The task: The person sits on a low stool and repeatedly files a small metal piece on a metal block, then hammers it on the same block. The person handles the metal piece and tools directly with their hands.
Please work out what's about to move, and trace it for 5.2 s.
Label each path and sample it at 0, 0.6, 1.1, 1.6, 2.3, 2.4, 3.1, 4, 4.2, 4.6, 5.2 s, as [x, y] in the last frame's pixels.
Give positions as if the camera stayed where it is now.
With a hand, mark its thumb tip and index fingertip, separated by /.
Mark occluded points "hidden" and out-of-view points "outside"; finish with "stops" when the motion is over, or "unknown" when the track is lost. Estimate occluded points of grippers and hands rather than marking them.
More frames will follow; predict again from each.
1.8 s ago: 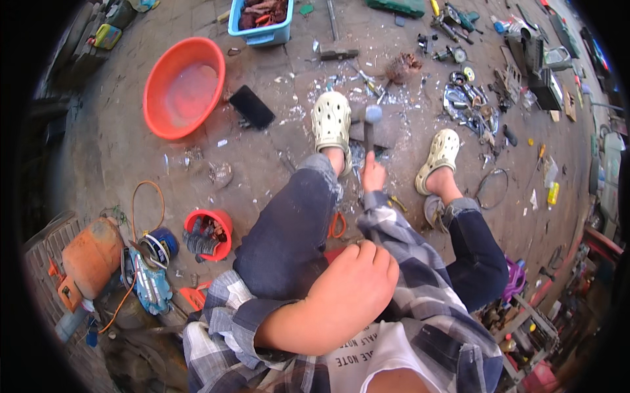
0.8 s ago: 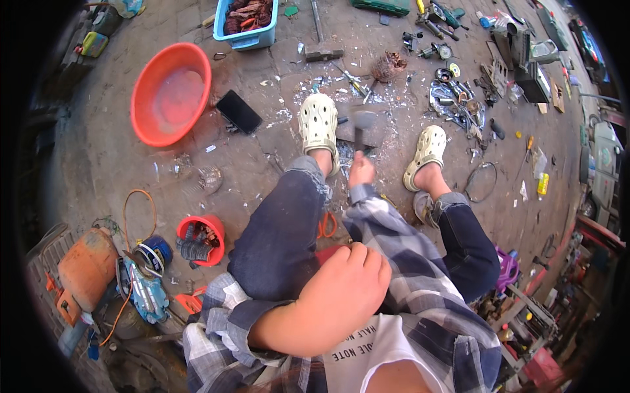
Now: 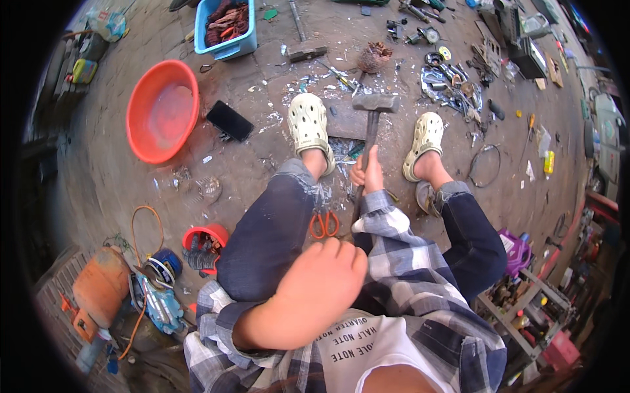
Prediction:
short sledgehammer with dark handle: [373, 124] [365, 146] [362, 149] [362, 150] [362, 150] [359, 149] [383, 110] [353, 135] [368, 110] [351, 127] [370, 148]
small dark metal piece: hidden hidden [319, 109] [327, 123] [335, 118] [333, 118] [337, 116] stops
left hand: [346, 283]/[347, 261] [326, 115]/[322, 104] [310, 117]/[305, 106] [338, 99]/[337, 92] [328, 118]/[326, 112] [327, 112]/[325, 107] [289, 144]/[285, 137] [304, 132]/[300, 131] [300, 136]/[297, 134] [298, 136]/[295, 134] [331, 116]/[334, 116]
right hand: [378, 146]/[360, 167] [366, 160]/[350, 176] [362, 165]/[346, 181] [362, 166]/[345, 182] [361, 166]/[344, 181] [361, 165]/[343, 179] [374, 140]/[365, 154] [358, 153]/[353, 168] [372, 138]/[362, 159] [356, 149]/[349, 167] [366, 169]/[355, 186]

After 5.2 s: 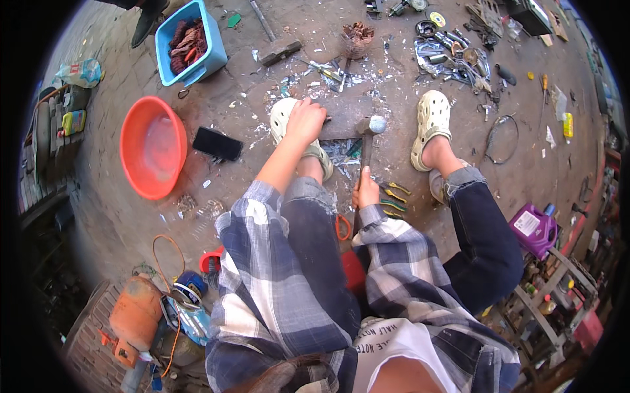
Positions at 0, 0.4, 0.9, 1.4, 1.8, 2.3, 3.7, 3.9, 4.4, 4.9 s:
short sledgehammer with dark handle: [367, 143] [361, 147] [358, 150] stops

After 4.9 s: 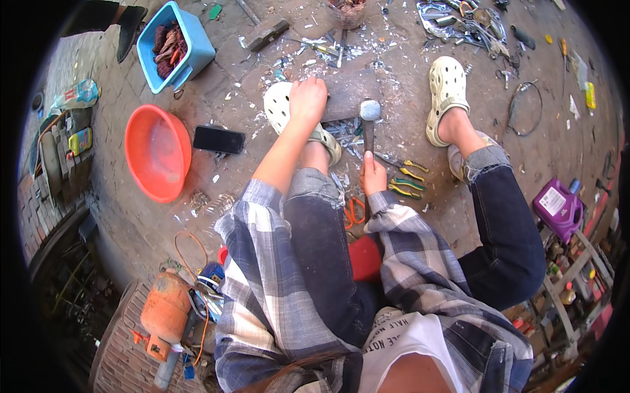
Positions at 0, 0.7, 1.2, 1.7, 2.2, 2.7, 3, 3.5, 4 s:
short sledgehammer with dark handle: [368, 130] [369, 129] [369, 130] [370, 130] [373, 130] [371, 130] [369, 130] [360, 104] [371, 76]
small dark metal piece: [327, 97] [324, 98] [325, 97] [329, 96] [330, 96] [328, 98] [321, 101] [314, 102] [314, 102]
left hand: [320, 92]/[318, 91] [318, 93]/[319, 93] [320, 92]/[319, 93] [323, 92]/[318, 91] [322, 92]/[319, 84] [319, 95]/[319, 95] [316, 93]/[315, 91] [257, 104]/[256, 112] [256, 104]/[257, 112]

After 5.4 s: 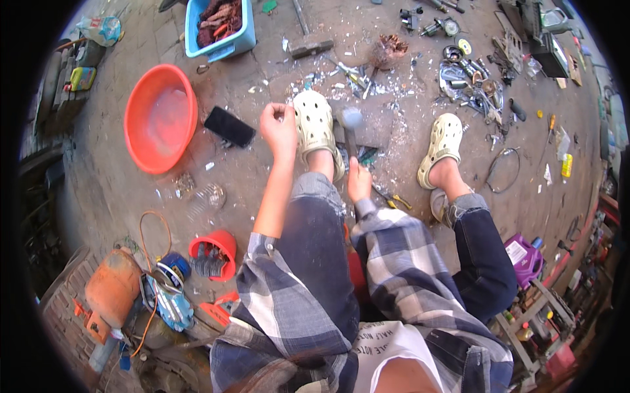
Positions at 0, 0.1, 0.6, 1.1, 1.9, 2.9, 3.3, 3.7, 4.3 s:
short sledgehammer with dark handle: [349, 134] [349, 131] [345, 138] [376, 153] [379, 162] stops
small dark metal piece: [331, 126] [331, 126] [332, 124] [334, 123] [381, 123] [386, 135] [390, 137] [388, 138] [384, 140]
left hand: [289, 109]/[285, 115] [289, 115]/[284, 121] [289, 112]/[283, 119] [327, 122]/[328, 116] [374, 135]/[372, 122] [380, 140]/[384, 138] [381, 147]/[386, 141] [379, 150]/[377, 139] [376, 152]/[373, 135]
right hand: [353, 159]/[348, 170] [355, 156]/[348, 173] [351, 163]/[351, 178] [375, 175]/[365, 195] [389, 149]/[405, 141] [410, 140]/[417, 128] [395, 142]/[398, 132] [392, 146]/[398, 135] [394, 143]/[395, 131]

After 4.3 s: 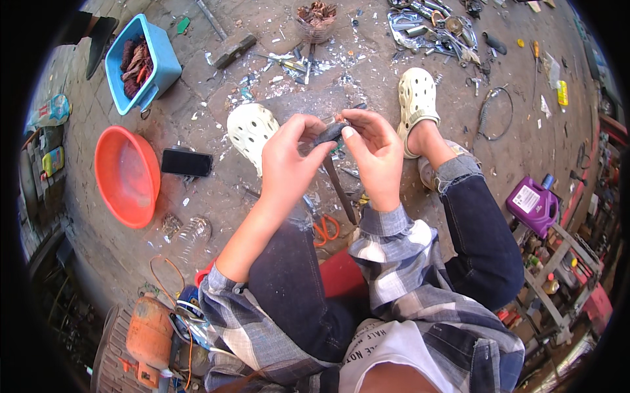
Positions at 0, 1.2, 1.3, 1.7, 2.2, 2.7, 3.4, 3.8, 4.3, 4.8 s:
short sledgehammer with dark handle: [329, 165] [329, 165] [329, 165] [329, 165] [329, 165] [329, 165] [329, 165] [329, 165] [329, 165] [320, 150]
small dark metal piece: [331, 133] [325, 138] [326, 139] [336, 140] [329, 131] [330, 131] [327, 133] [327, 133] [312, 113] hidden
left hand: [331, 146]/[320, 127] [332, 147]/[327, 132] [332, 147]/[327, 132] [334, 147]/[332, 132] [327, 140]/[327, 119] [328, 142]/[323, 122] [331, 142]/[325, 130] [325, 139]/[321, 130] [309, 122]/[309, 111] [285, 109]/[284, 111]
right hand: [347, 130]/[345, 115] [353, 127]/[351, 121] [348, 132]/[346, 126] [368, 122]/[359, 123] [349, 133]/[351, 118] [353, 135]/[353, 115] [354, 130]/[356, 116] [351, 131]/[352, 121] [349, 129]/[351, 124] [319, 169]/[329, 165]

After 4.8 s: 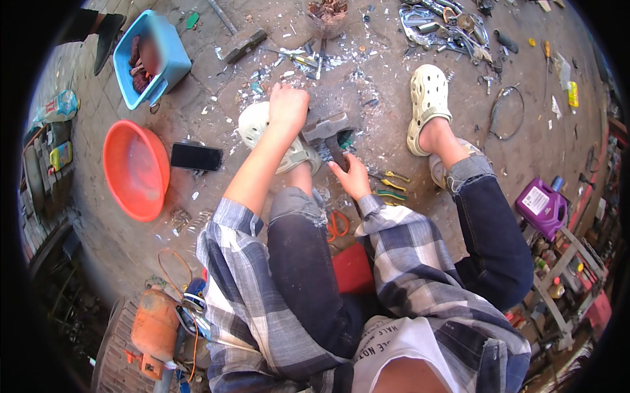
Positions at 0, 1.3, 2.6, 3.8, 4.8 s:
short sledgehammer with dark handle: [333, 144] [296, 133] [318, 134] [354, 144] [313, 128]
left hand: [297, 103]/[297, 105] [261, 122]/[266, 124] [267, 114]/[271, 116] [285, 102]/[281, 100] [239, 110]/[238, 108]
right hand: [331, 164]/[341, 160] [340, 148]/[333, 161] [335, 142]/[339, 156] [357, 153]/[353, 175] [330, 141]/[336, 153]

